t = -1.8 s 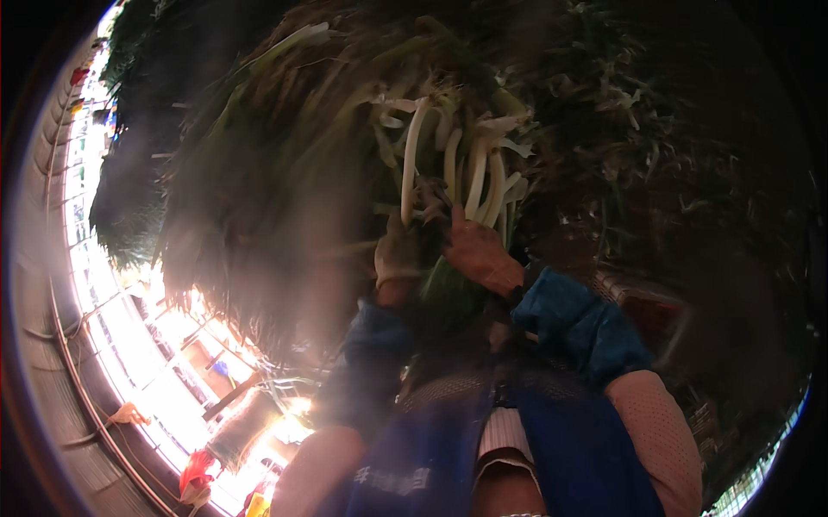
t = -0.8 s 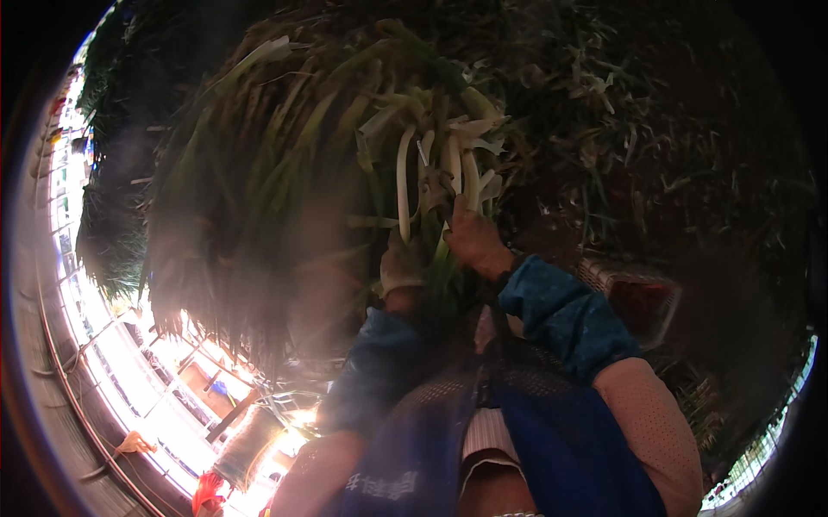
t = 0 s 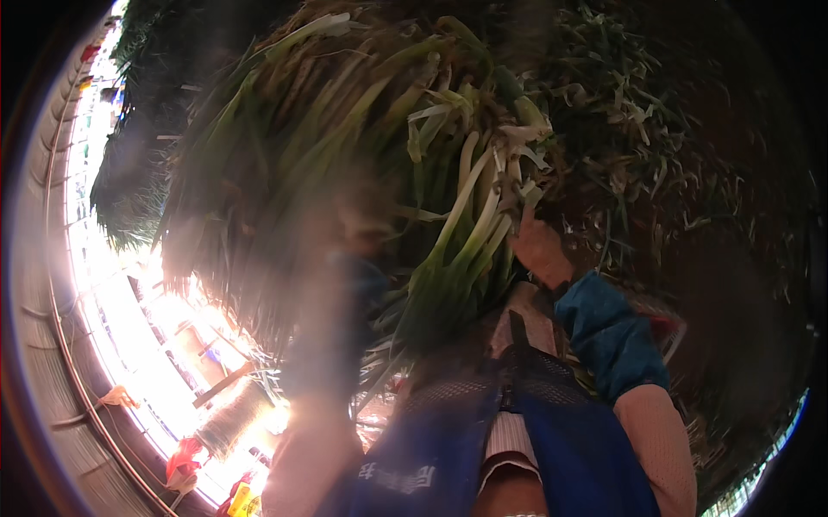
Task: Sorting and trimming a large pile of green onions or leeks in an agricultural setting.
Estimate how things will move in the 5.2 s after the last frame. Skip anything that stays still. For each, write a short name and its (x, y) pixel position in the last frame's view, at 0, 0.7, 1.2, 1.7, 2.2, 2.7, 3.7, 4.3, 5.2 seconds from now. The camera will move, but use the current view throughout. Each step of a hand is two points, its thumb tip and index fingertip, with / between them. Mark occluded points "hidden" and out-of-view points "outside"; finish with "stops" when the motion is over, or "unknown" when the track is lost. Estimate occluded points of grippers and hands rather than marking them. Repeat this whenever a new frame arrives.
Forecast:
small trimming knife: (508, 196) (427, 245) (425, 243) (451, 207) (432, 189) (400, 203) (500, 213) (466, 210) (428, 226)
green onion with thick stalk: hidden (397, 179) (391, 194) (392, 190) (398, 192) (378, 249) (470, 228) (439, 217) (439, 217)
left hand: (421, 188)/(400, 168) (413, 218)/(400, 212) (399, 217)/(398, 215) (384, 194)/(373, 180) (411, 209)/(386, 201) (397, 264)/(388, 255) (477, 254)/(451, 234) (349, 186)/(328, 169) (369, 195)/(352, 171)
right hand: (526, 236)/(536, 209) (459, 302)/(462, 260) (454, 293)/(462, 251) (466, 266)/(474, 227) (447, 243)/(455, 203) (422, 234)/(424, 200) (514, 247)/(528, 214) (481, 266)/(487, 236) (453, 276)/(462, 232)

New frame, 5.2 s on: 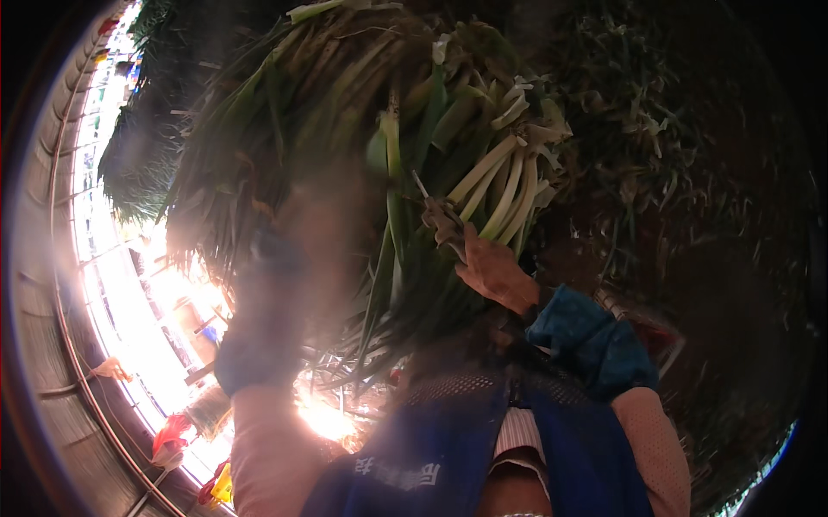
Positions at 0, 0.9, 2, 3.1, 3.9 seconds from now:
small trimming knife: (436, 213) (424, 232) (399, 190) (519, 219) (494, 204)
green onion with long white stalk: (393, 162) (402, 166) (378, 239) (481, 214) (469, 214)
left hand: (378, 179)/(361, 153) (410, 195)/(385, 188) (403, 282)/(392, 276) (450, 245)/(441, 220) (329, 152)/(304, 133)
right hand: (458, 265)/(469, 221) (452, 292)/(461, 249) (417, 231)/(424, 193) (515, 268)/(537, 232) (505, 261)/(521, 231)

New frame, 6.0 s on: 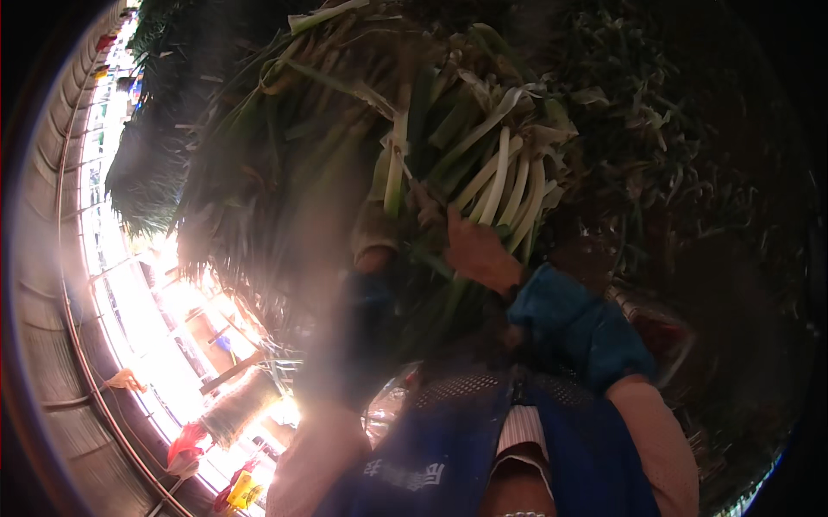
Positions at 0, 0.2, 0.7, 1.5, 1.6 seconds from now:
small trimming knife: (422, 198) (427, 211) (433, 219) (491, 222) (501, 217)
green onion with straight pale stalk: (393, 191) (391, 218) (400, 246) (439, 126) (454, 139)
left hand: (405, 212)/(388, 206) (400, 239)/(384, 240) (412, 285)/(409, 278) (434, 177)/(421, 157) (442, 185)/(430, 162)
right hand: (449, 242)/(453, 212) (454, 255)/(462, 224) (455, 261)/(463, 224) (492, 282)/(494, 247) (501, 279)/(503, 245)

